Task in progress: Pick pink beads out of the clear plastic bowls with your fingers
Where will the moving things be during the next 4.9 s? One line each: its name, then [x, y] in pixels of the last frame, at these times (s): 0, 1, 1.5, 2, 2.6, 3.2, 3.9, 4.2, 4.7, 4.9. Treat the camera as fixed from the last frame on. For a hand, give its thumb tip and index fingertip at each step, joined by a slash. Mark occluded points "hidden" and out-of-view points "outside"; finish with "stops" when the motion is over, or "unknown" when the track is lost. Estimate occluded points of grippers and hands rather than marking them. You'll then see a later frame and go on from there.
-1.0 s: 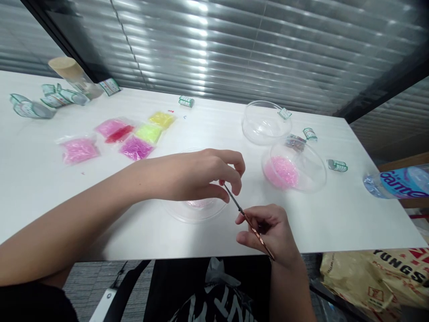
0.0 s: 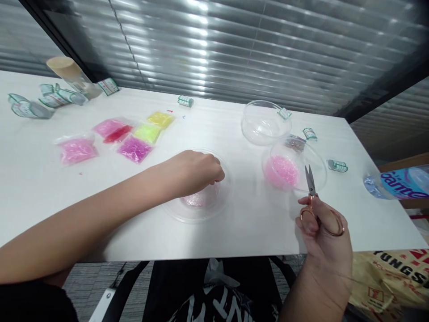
rose-gold scissors: [315, 204] [314, 206] [311, 209] [296, 212] [292, 210] [293, 210] [293, 210] [290, 210] [286, 211] [283, 214]
left hand: [210, 179]/[208, 185] [208, 181]/[207, 189] [204, 174]/[196, 179] [199, 181]/[203, 187] [209, 189]/[205, 196] [200, 188]/[201, 196] [201, 165]/[203, 175] [210, 164]/[218, 170] [213, 161]/[222, 171] [216, 165]/[224, 170]
right hand: [311, 196]/[300, 202] [310, 197]/[300, 204] [303, 202]/[296, 208] [283, 216]/[282, 213] [281, 212]/[279, 210] [282, 211]/[279, 210] [282, 212]/[279, 210] [277, 214]/[277, 212] [273, 217]/[273, 214] [270, 219]/[271, 216]

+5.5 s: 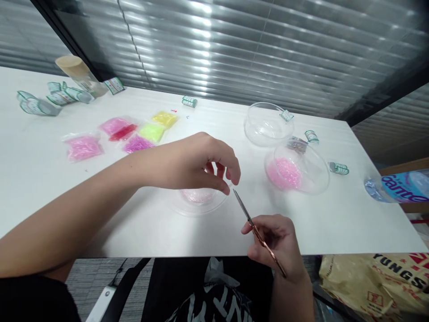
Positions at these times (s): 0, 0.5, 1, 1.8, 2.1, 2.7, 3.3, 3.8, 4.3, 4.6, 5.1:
rose-gold scissors: [255, 230] [251, 229] [250, 228] [302, 208] [316, 205] [315, 205] [313, 210] [302, 212] [295, 210] stops
clear plastic bowl with pale pink beads: [198, 191] [198, 191] [198, 191] [198, 191] [198, 191] [201, 186] [208, 187] [204, 194] [198, 194] stops
left hand: [231, 187]/[237, 191] [234, 201]/[239, 203] [234, 204]/[241, 206] [207, 160]/[216, 156] [182, 157]/[183, 150] [203, 152]/[212, 149] [224, 155]/[234, 157] [225, 160]/[236, 161] [227, 164]/[237, 166] [229, 165]/[236, 168] [225, 158]/[230, 161]
right hand: [242, 251]/[243, 236] [236, 249]/[238, 236] [234, 245]/[238, 238] [293, 216]/[287, 212] [311, 201]/[302, 205] [312, 198]/[302, 204] [308, 206]/[301, 208] [293, 213]/[288, 212] [286, 212]/[282, 212] stops

